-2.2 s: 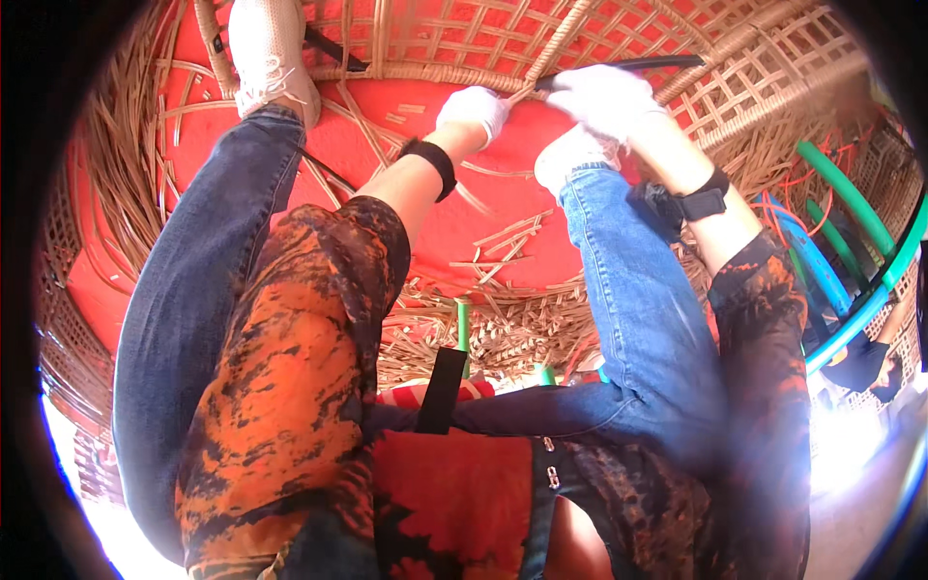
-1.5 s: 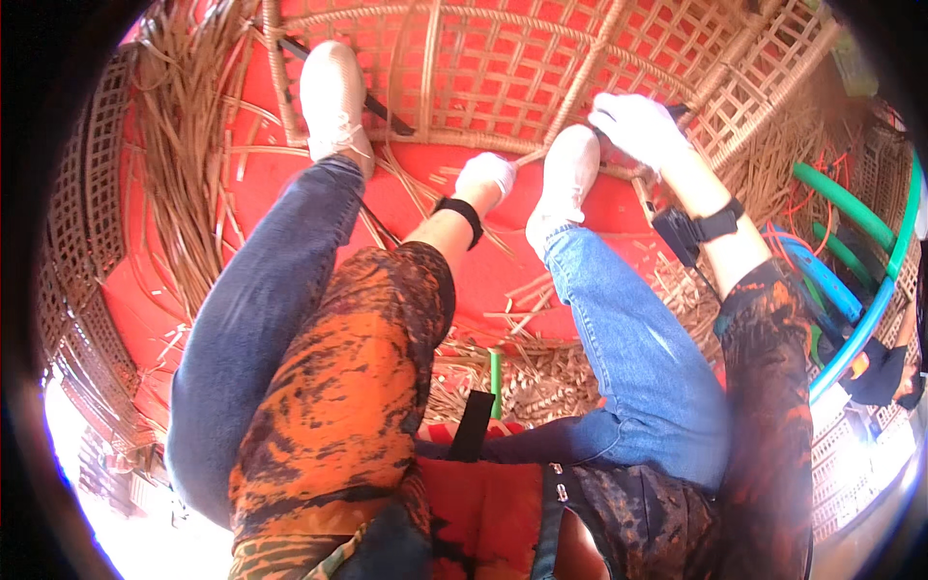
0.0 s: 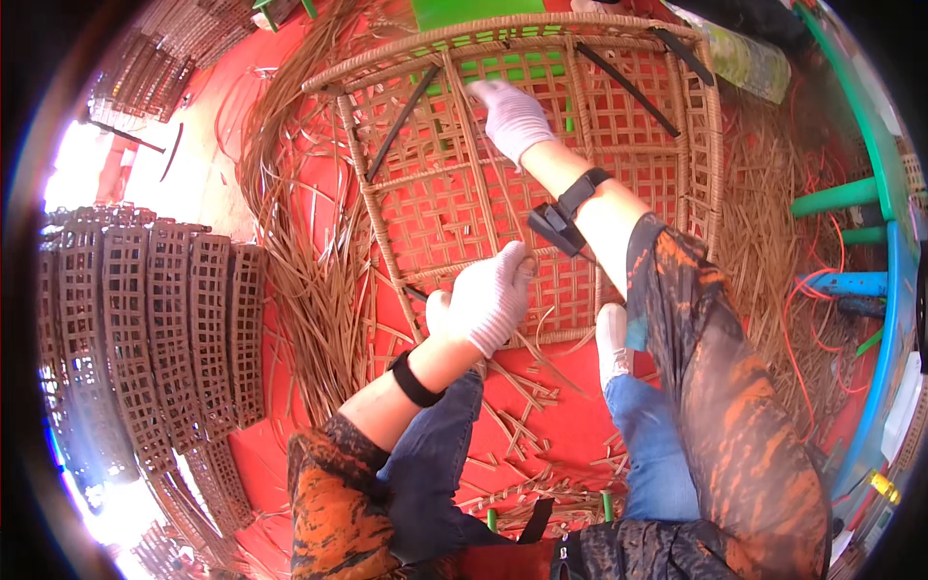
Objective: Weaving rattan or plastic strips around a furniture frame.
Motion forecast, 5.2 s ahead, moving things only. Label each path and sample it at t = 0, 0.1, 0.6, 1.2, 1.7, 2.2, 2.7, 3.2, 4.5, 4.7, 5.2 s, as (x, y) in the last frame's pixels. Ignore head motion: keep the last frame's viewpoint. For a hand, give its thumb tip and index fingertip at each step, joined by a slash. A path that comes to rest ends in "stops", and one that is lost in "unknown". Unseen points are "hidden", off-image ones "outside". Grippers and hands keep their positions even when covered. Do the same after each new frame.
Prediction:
woven rattan furniture frame: (529, 171) (529, 171) (532, 176) (546, 139) (560, 161) (574, 181) (571, 184) (545, 200) (569, 197) (562, 192) (575, 181)
long tan rattan strip: (510, 217) (506, 210) (454, 126) (440, 193) (470, 274) (509, 321) (628, 275) (600, 274) (582, 294) (594, 290) (622, 289)
left hand: (524, 265)/(517, 265) (522, 265)/(515, 268) (424, 89)/(434, 96) (439, 118)/(452, 134) (446, 112)/(463, 129) (438, 100)/(436, 105) (500, 105)/(514, 106) (465, 151)/(467, 153) (477, 99)/(452, 93) (484, 98)/(456, 87) (463, 88)/(471, 81)
right hand: (481, 110)/(470, 98) (483, 116)/(462, 110) (449, 102)/(450, 103) (462, 185)/(468, 174) (491, 272)/(497, 259) (527, 326)/(536, 308) (621, 152)/(594, 132) (478, 94)/(478, 115) (510, 132)/(512, 151) (525, 133)/(528, 153) (547, 126)/(552, 153)

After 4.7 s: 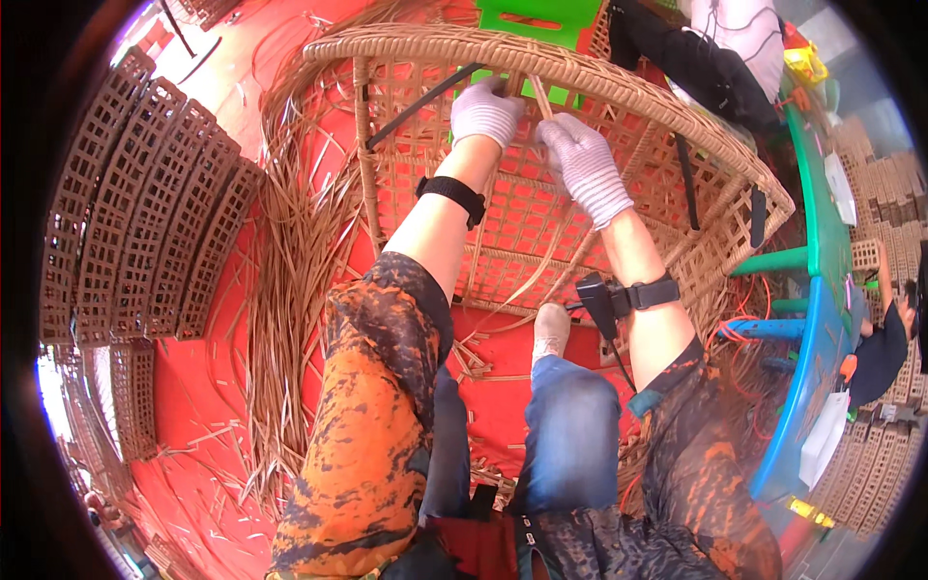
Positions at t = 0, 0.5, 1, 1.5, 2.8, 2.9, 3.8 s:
woven rattan furniture frame: (544, 186) (552, 183) (546, 180) (537, 173) (532, 165) (550, 156) (563, 193)
long tan rattan strip: (557, 239) (577, 239) (577, 237) (513, 125) (520, 159) (523, 152) (465, 252)
left hand: (518, 103)/(500, 90) (503, 93)/(508, 91) (522, 94)/(514, 92) (536, 89)/(520, 88) (519, 66)/(538, 88) (540, 83)/(543, 90) (494, 139)/(499, 131)
right hand: (543, 127)/(538, 141) (558, 126)/(554, 144) (550, 134)/(552, 144) (508, 162)/(524, 159) (557, 104)/(553, 111) (564, 103)/(567, 106) (546, 154)/(549, 152)

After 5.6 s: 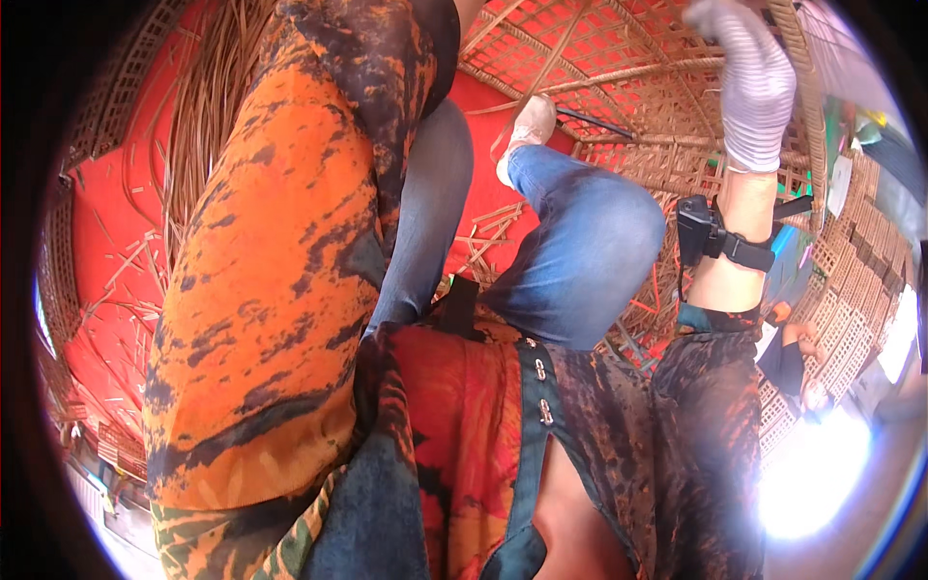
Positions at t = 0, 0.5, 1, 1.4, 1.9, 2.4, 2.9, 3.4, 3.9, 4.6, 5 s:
woven rattan furniture frame: (638, 72) (625, 23) outside outside outside outside outside outside (631, 5) outside outside
long tan rattan strip: (558, 51) (679, 118) (675, 46) outside outside outside outside outside (696, 105) (670, 57) (618, 18)
right hand: (716, 16)/(696, 15) (655, 314)/(650, 325) (624, 296)/(626, 283) outside unknown

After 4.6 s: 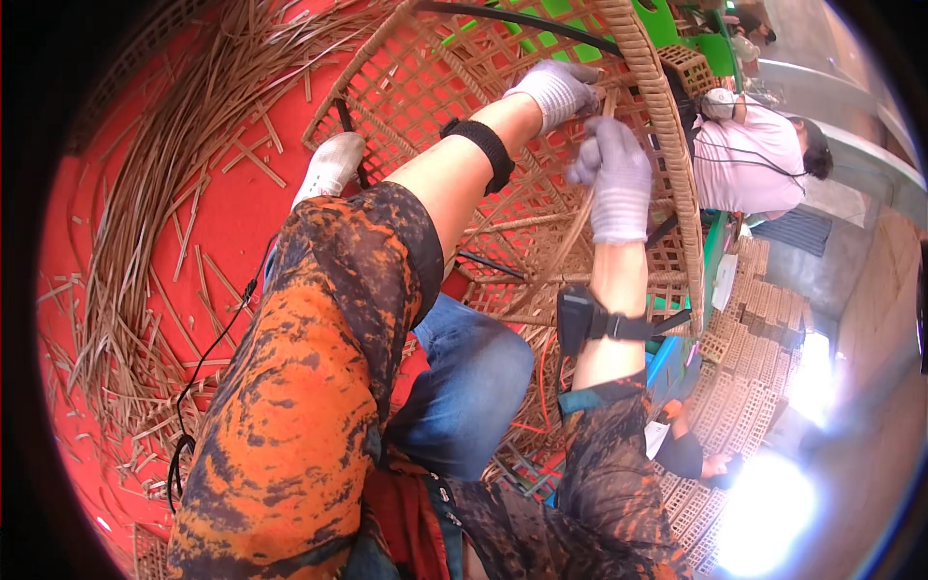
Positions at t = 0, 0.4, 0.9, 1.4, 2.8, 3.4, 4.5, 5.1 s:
woven rattan furniture frame: (539, 162) (541, 164) (539, 161) (533, 165) (544, 169) (540, 169) (554, 175) (545, 169)
long tan rattan strip: (577, 225) (541, 206) (452, 135) (445, 139) (550, 214) (498, 115) (579, 224) (559, 186)
left hand: (598, 98)/(596, 78) (623, 95)/(616, 80) (599, 75)/(596, 98) (598, 100)/(595, 118) (602, 106)/(597, 89) (586, 83)/(580, 105) (597, 99)/(592, 105) (588, 100)/(580, 96)
right hand: (606, 120)/(590, 131) (479, 307)/(498, 289) (611, 122)/(606, 105) (591, 101)/(598, 105) (593, 156)/(585, 154) (601, 125)/(597, 112) (564, 351)/(568, 329) (540, 234)/(534, 241)

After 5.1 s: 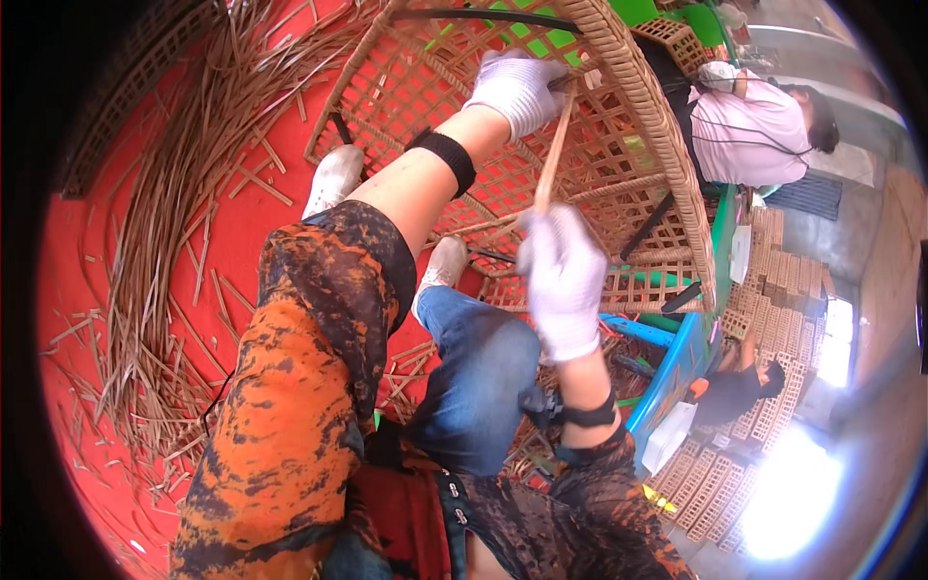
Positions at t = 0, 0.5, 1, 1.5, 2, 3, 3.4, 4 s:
long tan rattan strip: (548, 174) (552, 202) (473, 185) (554, 194) (559, 206) (507, 140) (573, 233) (487, 189)
left hand: (567, 86)/(561, 84) (554, 63)/(550, 79) (543, 64)/(532, 82) (563, 91)/(557, 99) (556, 105)/(549, 83) (550, 71)/(540, 95) (542, 95)/(555, 83) (541, 76)/(535, 93)
right hand: (531, 223)/(527, 230) (533, 481)/(535, 471) (577, 129)/(574, 113) (580, 126)/(587, 136) (509, 480)/(512, 485) (548, 102)/(556, 103) (545, 437)/(545, 432) (561, 325)/(561, 309)

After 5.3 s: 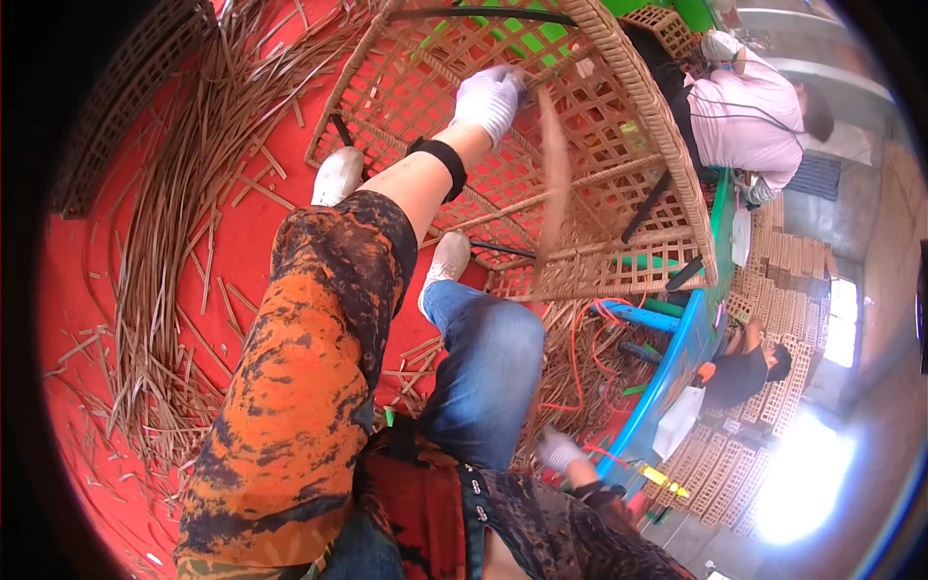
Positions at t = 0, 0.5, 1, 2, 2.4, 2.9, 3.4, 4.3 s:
long tan rattan strip: (555, 196) (535, 212) (531, 191) (489, 141) (558, 220) (491, 198) (482, 122) (547, 201)
left hand: (531, 81)/(531, 76) (541, 79)/(540, 76) (538, 91)/(543, 80) (538, 71)/(525, 98) (529, 94)/(540, 83) (523, 80)/(518, 87) (524, 70)/(529, 88) (532, 93)/(525, 81)
right hand: (539, 444)/(543, 434) (568, 104)/(573, 97) (557, 123)/(552, 142) (533, 93)/(543, 92) (551, 384)/(550, 388) (554, 416)/(552, 407) (529, 89)/(523, 76) (532, 462)/(535, 454)

